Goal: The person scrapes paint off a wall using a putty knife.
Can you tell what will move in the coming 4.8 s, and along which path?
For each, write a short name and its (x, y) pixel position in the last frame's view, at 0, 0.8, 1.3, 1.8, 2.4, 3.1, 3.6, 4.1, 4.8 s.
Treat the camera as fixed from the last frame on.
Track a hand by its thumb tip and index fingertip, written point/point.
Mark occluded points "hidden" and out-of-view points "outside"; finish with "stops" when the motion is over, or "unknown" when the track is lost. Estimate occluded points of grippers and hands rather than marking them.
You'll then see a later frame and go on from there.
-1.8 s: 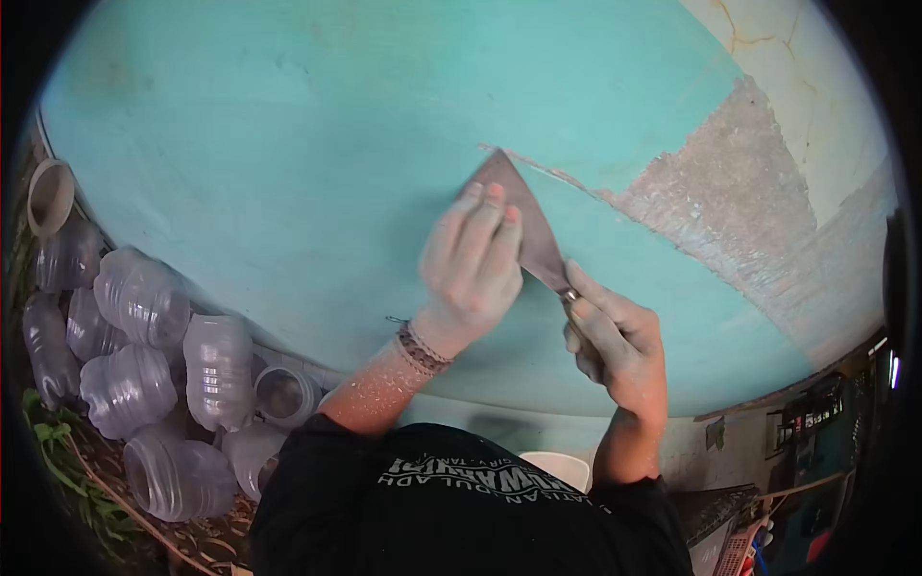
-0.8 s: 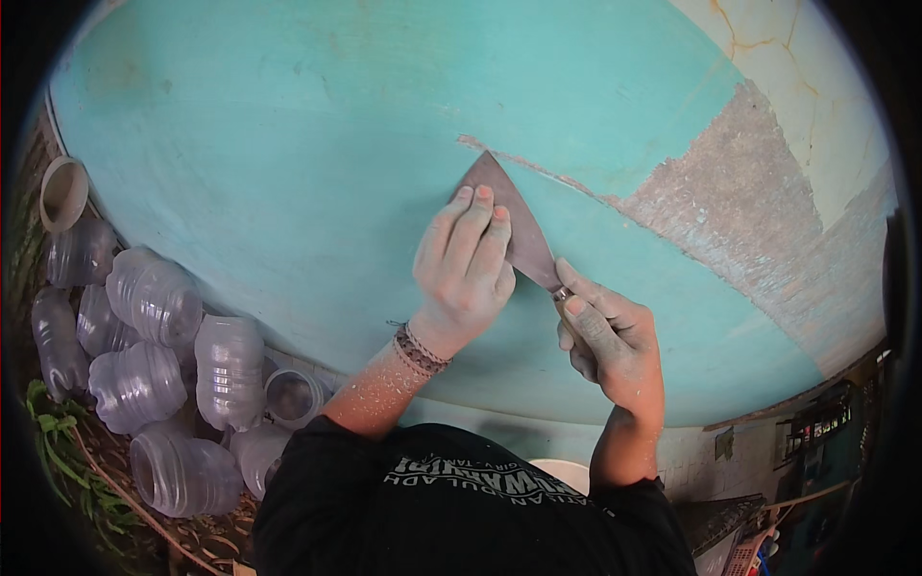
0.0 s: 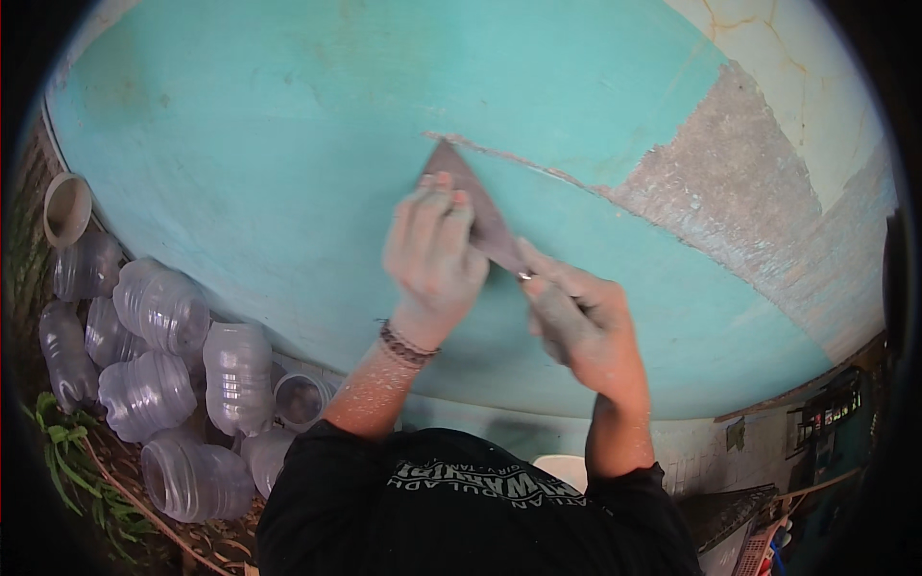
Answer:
putty knife with wooden handle: (493, 238) (476, 226) (489, 231) (475, 232) (579, 272) (598, 291) (586, 293) (596, 287) (610, 276)
left hand: (458, 220)/(467, 201) (432, 207)/(443, 194) (440, 211)/(451, 201) (443, 219)/(450, 196) (536, 244)/(551, 237) (581, 281)/(610, 257) (583, 275)/(615, 247) (593, 268)/(630, 237) (612, 261)/(645, 227)
right hand: (544, 287)/(528, 254) (527, 272)/(510, 242) (528, 273)/(512, 247) (537, 283)/(520, 245) (606, 331)/(600, 294) (590, 347)/(594, 303) (578, 340)/(580, 295) (589, 327)/(596, 284) (601, 321)/(605, 275)

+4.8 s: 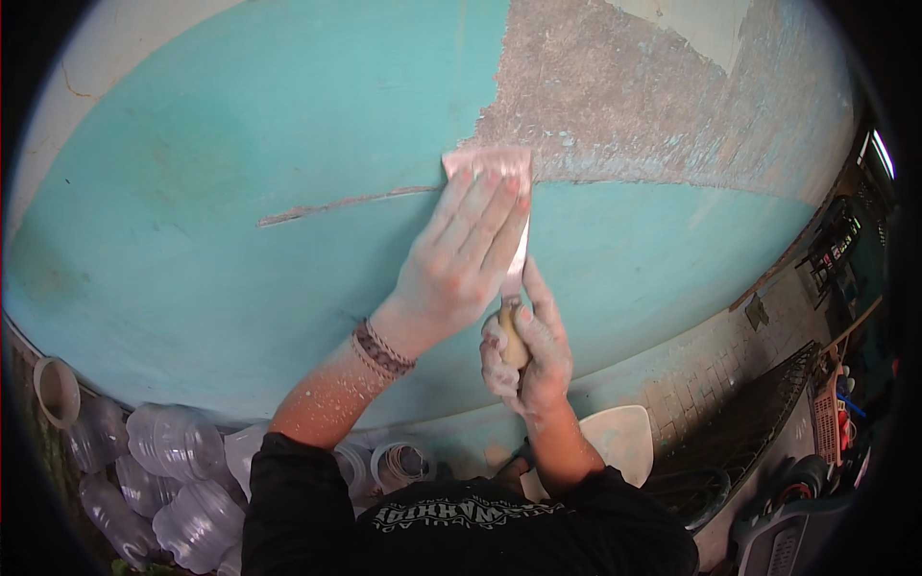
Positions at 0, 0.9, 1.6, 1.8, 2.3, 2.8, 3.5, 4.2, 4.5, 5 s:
putty knife with wooden handle: (513, 256) (528, 228) (532, 212) (539, 171) (534, 174) (541, 139) (488, 280) (473, 274) (477, 271) (502, 265)
left hand: (506, 241)/(523, 192) (516, 202)/(542, 152) (518, 171)/(545, 121) unknown
right hand: (523, 304)/(515, 253) (544, 270)/(533, 219) (544, 250)/(535, 200) (570, 236)/(551, 175) (549, 219)/(535, 169) (570, 186)/(552, 126) (497, 328)/(492, 282) (480, 320)/(476, 274) (485, 319)/(480, 274) (508, 318)/(505, 272)

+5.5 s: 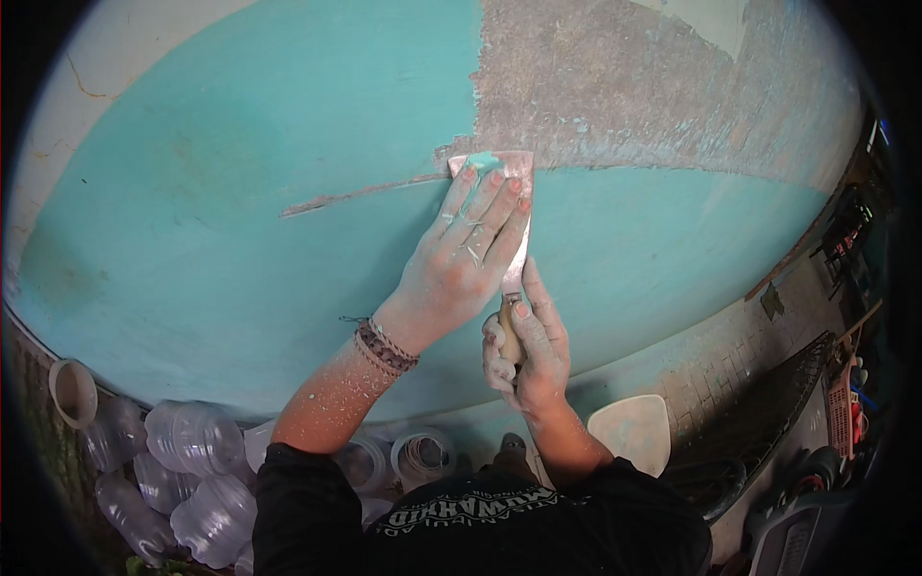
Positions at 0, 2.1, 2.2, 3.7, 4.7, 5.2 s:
putty knife with wooden handle: (514, 258) (527, 156) (526, 156) (492, 236) (492, 187) (493, 142)
left hand: (504, 234)/(523, 190) (508, 100)/(539, 48) (510, 97)/(545, 47) (481, 224)/(498, 174) (480, 171)/(506, 126) (475, 124)/(510, 74)
right hand: (516, 297)/(515, 257) (546, 174)/(535, 127) (544, 174)/(533, 130) (507, 290)/(502, 237) (507, 246)/(505, 193) (512, 204)/(506, 152)

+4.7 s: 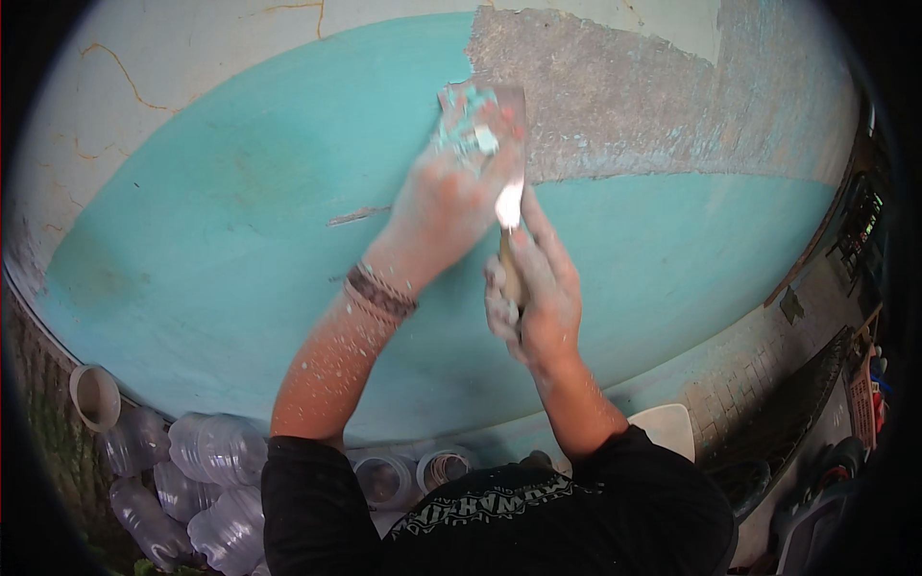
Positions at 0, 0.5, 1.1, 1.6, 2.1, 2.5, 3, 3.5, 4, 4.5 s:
putty knife with wooden handle: (509, 197) (508, 158) (518, 141) (525, 143) (507, 224) (513, 241) (528, 229) (525, 263) (511, 282) (501, 281)
left hand: (498, 184)/(518, 145) (492, 145)/(517, 102) (504, 130)/(524, 91) (513, 130)/(533, 89) (498, 197)/(518, 156) (501, 219)/(523, 175) (519, 220)/(534, 176) (519, 242)/(531, 199) (500, 270)/(511, 233) (486, 267)/(491, 226)
right hand: (524, 244)/(521, 203) (525, 206)/(519, 167) (536, 187)/(529, 149) (540, 191)/(532, 155) (514, 254)/(510, 217) (520, 275)/(518, 239) (535, 275)/(534, 237) (528, 294)/(529, 262) (520, 321)/(517, 284) (513, 318)/(510, 278)

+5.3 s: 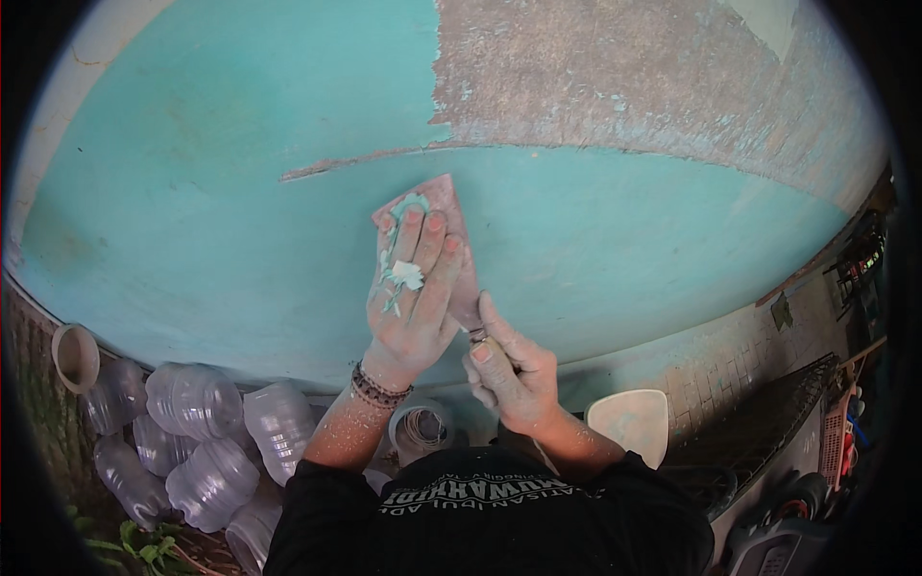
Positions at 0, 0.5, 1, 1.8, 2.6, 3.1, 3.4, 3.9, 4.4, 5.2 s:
putty knife with wooden handle: (462, 292) (465, 247) (481, 242) (460, 235) (495, 187) (480, 202) (476, 161) (460, 191) (467, 153) (457, 59)
left hand: (441, 272)/(449, 231) (443, 232)/(453, 187) (462, 221)/(477, 172) (447, 197)/(467, 149) (479, 175)/(506, 129) (467, 174)/(492, 128) (458, 152)/(494, 102) (454, 140)/(478, 93) (460, 99)/(486, 46) (421, 40)/outside
right hand: (479, 348)/(476, 290) (481, 306)/(477, 250) (494, 292)/(491, 240) (469, 272)/(469, 220) (503, 254)/(500, 204) (485, 253)/(488, 199) (483, 241)/(486, 185) (466, 229)/(470, 167) (476, 189)/(478, 127) (472, 138)/(485, 76)

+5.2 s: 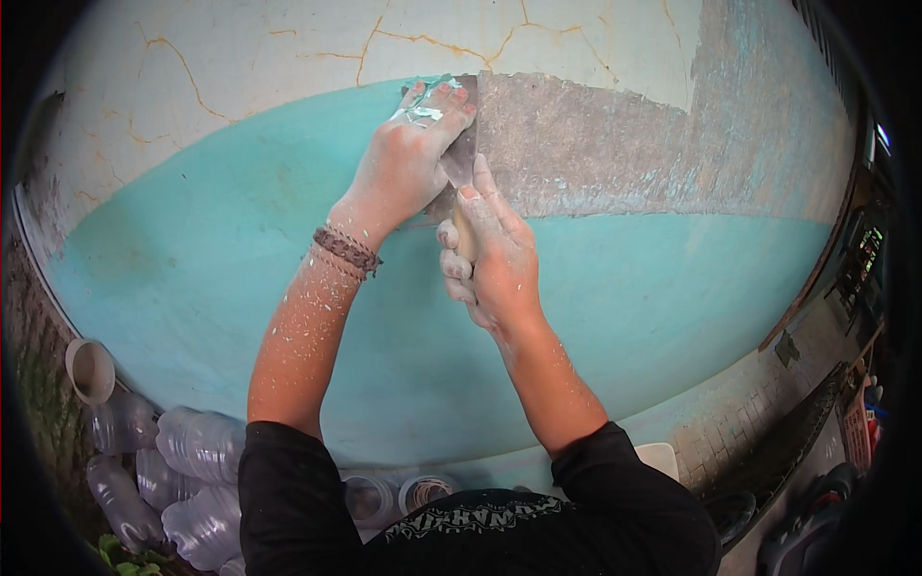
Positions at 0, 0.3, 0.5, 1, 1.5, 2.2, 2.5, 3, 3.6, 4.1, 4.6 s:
putty knife with wooden handle: (460, 167) (459, 165) (454, 215) (447, 208) (472, 194) (483, 186) (473, 196) (486, 210) (446, 171) (458, 198) (449, 167)
left hand: (439, 155)/(465, 124) (446, 150)/(464, 118) (446, 180)/(472, 146) (438, 179)/(455, 140) (459, 184)/(471, 148) (473, 174)/(482, 142) (464, 181)/(476, 146) (475, 182)/(490, 144) (441, 161)/(452, 123) (451, 159)/(464, 126) (445, 149)/(456, 119)
right hand: (468, 208)/(475, 176) (466, 200)/(472, 173) (460, 229)/(463, 201) (450, 227)/(456, 195) (476, 236)/(480, 208) (491, 228)/(496, 197) (483, 238)/(485, 206) (495, 230)/(497, 201) (461, 213)/(462, 181) (458, 212)/(464, 189) (458, 202)/(463, 172)

